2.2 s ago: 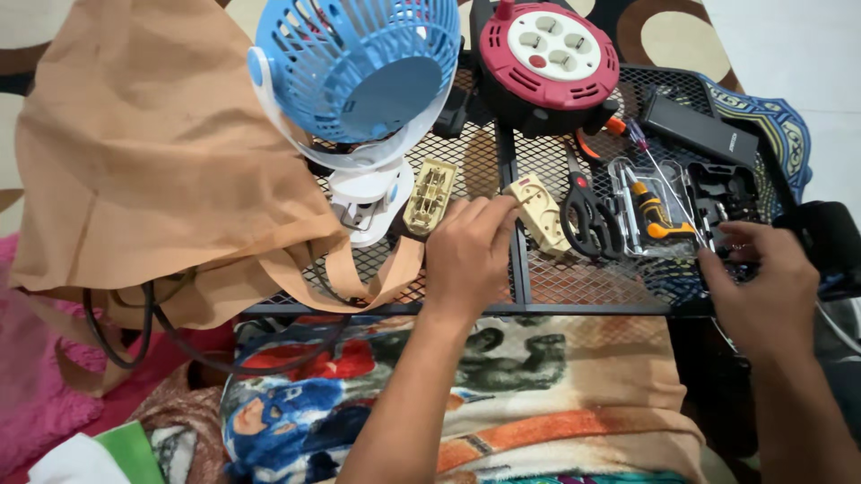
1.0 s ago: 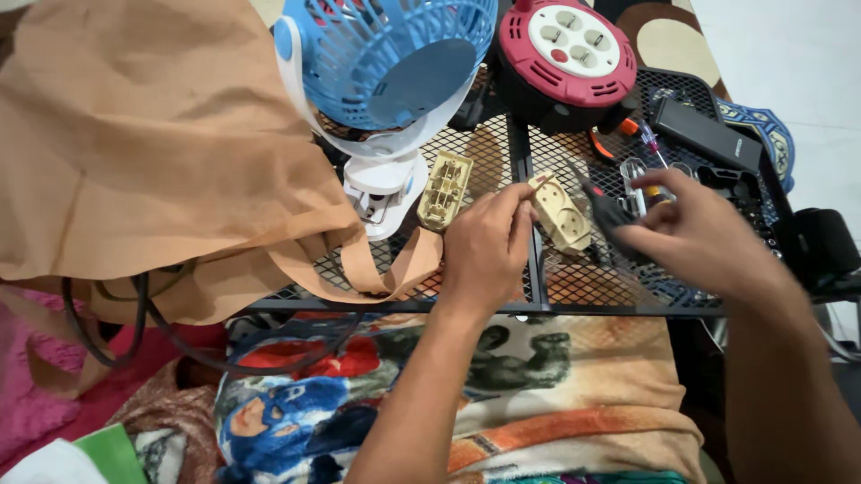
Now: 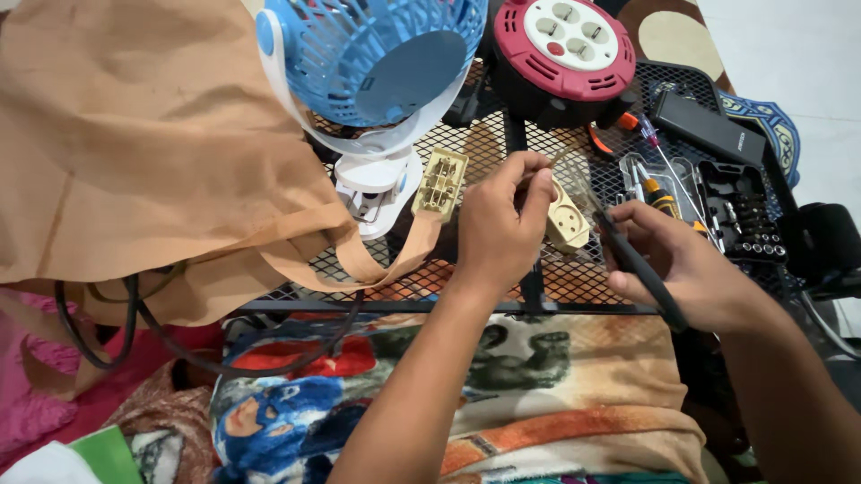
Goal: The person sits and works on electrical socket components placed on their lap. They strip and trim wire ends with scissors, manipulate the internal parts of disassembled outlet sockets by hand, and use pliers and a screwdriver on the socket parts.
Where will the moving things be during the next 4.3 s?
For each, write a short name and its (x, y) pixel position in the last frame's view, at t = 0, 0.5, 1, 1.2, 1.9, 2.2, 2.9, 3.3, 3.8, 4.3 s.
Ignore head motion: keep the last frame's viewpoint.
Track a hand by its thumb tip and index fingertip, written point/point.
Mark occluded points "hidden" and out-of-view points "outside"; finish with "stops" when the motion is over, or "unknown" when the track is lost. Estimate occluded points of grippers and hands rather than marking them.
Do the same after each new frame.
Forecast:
black scissors with red pivot: (623, 247) (636, 237) (638, 237) (639, 240) (615, 241) (610, 240) (622, 245) (623, 246) (614, 252) (609, 248)
black electrical cable with exposed wire ends: (246, 372) (266, 378) (288, 379) (286, 377) (272, 372) (267, 372) (280, 370) (280, 369) (262, 366) (256, 367)
left hand: (548, 171)/(550, 165) (593, 180)/(590, 172) (606, 189)/(602, 177) (605, 191)/(598, 187) (586, 184)/(570, 196) (580, 182)/(568, 196) (596, 188)/(584, 191) (593, 188)/(584, 191) (574, 182)/(567, 196) (567, 183)/(558, 192)
right hand: (607, 278)/(598, 234) (629, 256)/(588, 231) (609, 267)/(591, 243) (609, 269)/(591, 248) (587, 271)/(576, 249) (584, 272)/(570, 246) (594, 275)/(584, 260) (596, 274)/(583, 258) (594, 285)/(579, 265) (590, 279)/(578, 261)

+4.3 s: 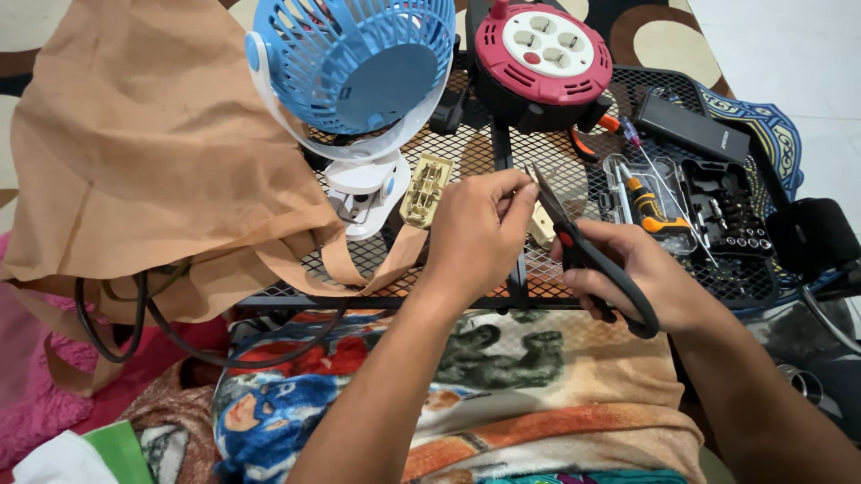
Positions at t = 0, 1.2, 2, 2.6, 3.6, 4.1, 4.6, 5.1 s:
black scissors with red pivot: (577, 247) (596, 250) (588, 255) (624, 240) (568, 213) stops
left hand: (534, 188)/(529, 197) (554, 192)/(546, 196) (536, 200)/(529, 210) (531, 188)/(524, 198) (562, 211)/(562, 202) (558, 215)/(561, 214) (561, 216)/(564, 210) (549, 198)/(541, 198)
right hand: (568, 280)/(556, 264) (586, 282)/(574, 267) (576, 288)/(565, 269) (600, 273)/(597, 236) (592, 207)/(583, 197) (576, 196)/(570, 206) (585, 199)/(581, 217) (695, 195)/(685, 192)

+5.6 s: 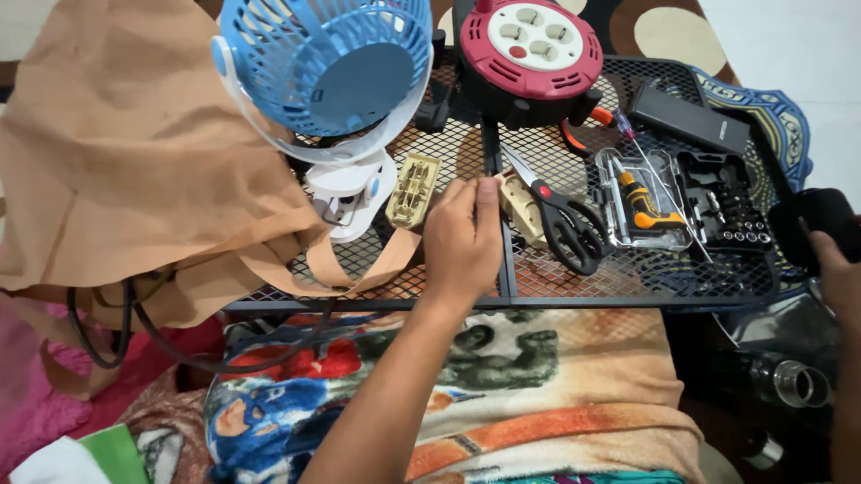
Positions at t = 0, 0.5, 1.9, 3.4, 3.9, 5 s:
black scissors with red pivot: (556, 208) (556, 208) (581, 237) (538, 241) (540, 240) (576, 256)
left hand: (491, 180)/(500, 185) (478, 188)/(488, 180) (488, 187)/(502, 186) (501, 199)/(499, 205) (499, 202)/(495, 214) (508, 205)/(503, 214)
right hand: (803, 206)/(832, 198) (803, 210)/(822, 201) (590, 272)/(566, 233) (538, 265)/(524, 244) (536, 272)/(526, 253) (583, 289)/(564, 278)

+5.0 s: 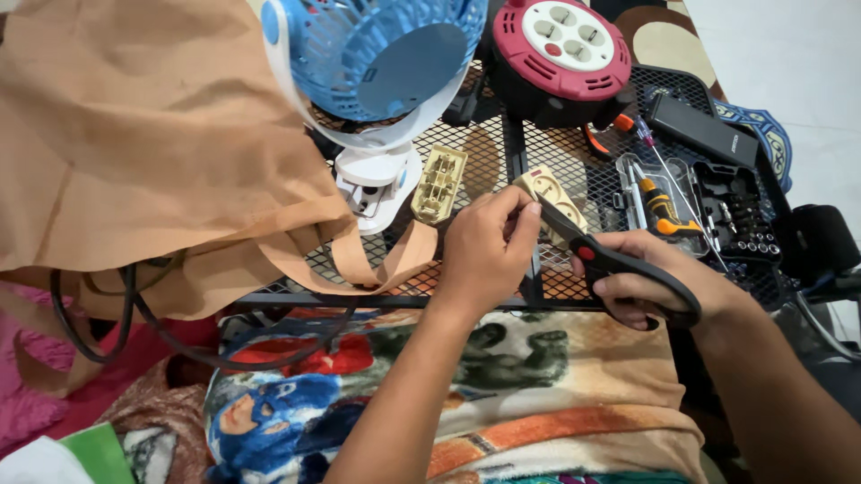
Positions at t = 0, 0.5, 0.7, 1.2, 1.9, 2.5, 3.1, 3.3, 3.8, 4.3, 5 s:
black scissors with red pivot: (601, 259) (610, 272) (625, 271) (631, 269) (624, 261) (622, 260) (609, 261) (616, 263) (580, 209) (593, 213) (593, 213)
black electrical cable with exposed wire ends: (243, 366) (252, 363) (260, 364) (269, 367) (274, 364) (275, 366) (257, 365) (253, 365) (240, 366) (253, 363) (273, 362)
left hand: (537, 205)/(529, 214) (549, 213)/(540, 218) (563, 208)/(552, 222) (603, 201)/(585, 202) (609, 208)/(598, 216) (605, 217)/(592, 227) (575, 202)/(563, 205) (532, 185)/(529, 185) (538, 199)/(535, 196) (587, 219)/(582, 208) (585, 216)/(587, 207)
right hand: (602, 292)/(582, 280) (622, 295)/(591, 286) (641, 291)/(601, 286) (624, 304)/(604, 286) (612, 295)/(594, 270) (605, 292)/(594, 273) (590, 296)/(585, 281) (594, 290)/(588, 244) (586, 228)/(586, 202) (597, 207)/(603, 193) (592, 221)/(589, 210)

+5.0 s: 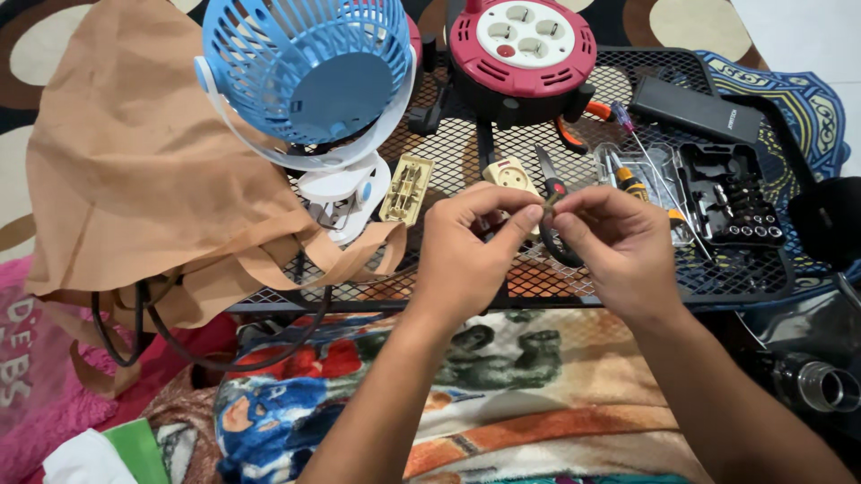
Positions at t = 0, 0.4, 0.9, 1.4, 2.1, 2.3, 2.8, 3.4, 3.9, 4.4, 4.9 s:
left hand: (537, 214)/(541, 205) (500, 175)/(500, 174) (477, 170)/(477, 172) (456, 159)/(460, 162) (508, 192)/(508, 190) (510, 189)/(513, 189) (522, 203)/(526, 195) (526, 209)/(528, 200) (523, 209)/(517, 186) (505, 192)/(503, 185) (490, 187)/(479, 192)
right hand: (561, 218)/(557, 207) (494, 301)/(502, 265) (447, 339)/(460, 307) (468, 310)/(473, 310) (542, 185)/(541, 167) (539, 193)/(536, 173) (543, 173)/(546, 185) (542, 184)/(544, 193) (528, 180)/(532, 195) (587, 153)/(591, 164) (667, 198)/(674, 191)

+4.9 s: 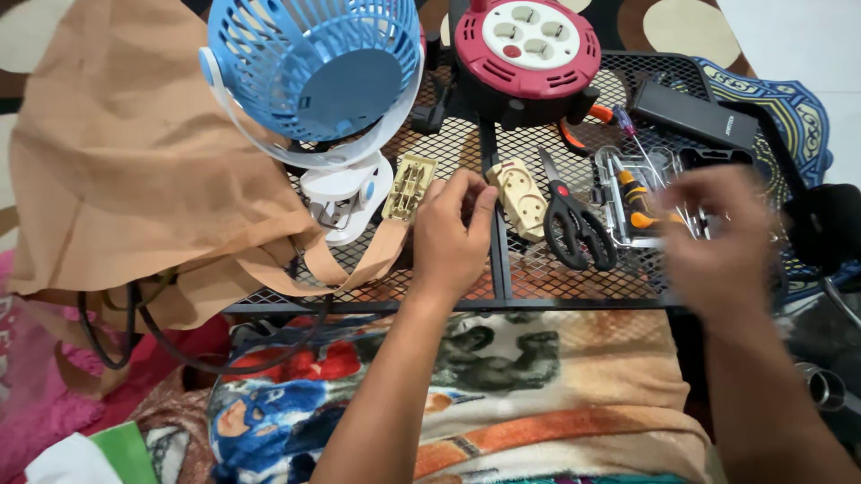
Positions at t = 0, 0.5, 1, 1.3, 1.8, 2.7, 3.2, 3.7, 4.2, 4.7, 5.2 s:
black scissors with red pivot: (569, 210) (569, 210) (569, 210) (569, 210) (569, 210) (613, 212) (597, 248) (601, 256) (594, 254) (577, 246) (578, 244)
left hand: (494, 188)/(483, 193) (489, 190)/(478, 193) (492, 190)/(480, 194) (488, 194)/(486, 189) (494, 190)/(494, 182) (501, 189)/(505, 192) (509, 178)/(516, 190) (533, 187)/(529, 193) (548, 202)/(544, 197) (537, 201)/(539, 190) (537, 199)/(535, 188)
right hand: (668, 203)/(675, 196) (832, 207)/(823, 208) (825, 222)/(817, 220) (829, 220)/(830, 217) (590, 236)/(601, 199) (618, 232)/(613, 179) (613, 285)/(577, 251) (618, 276)/(577, 258) (600, 282)/(572, 257) (572, 274)/(561, 252) (593, 260)/(549, 240)

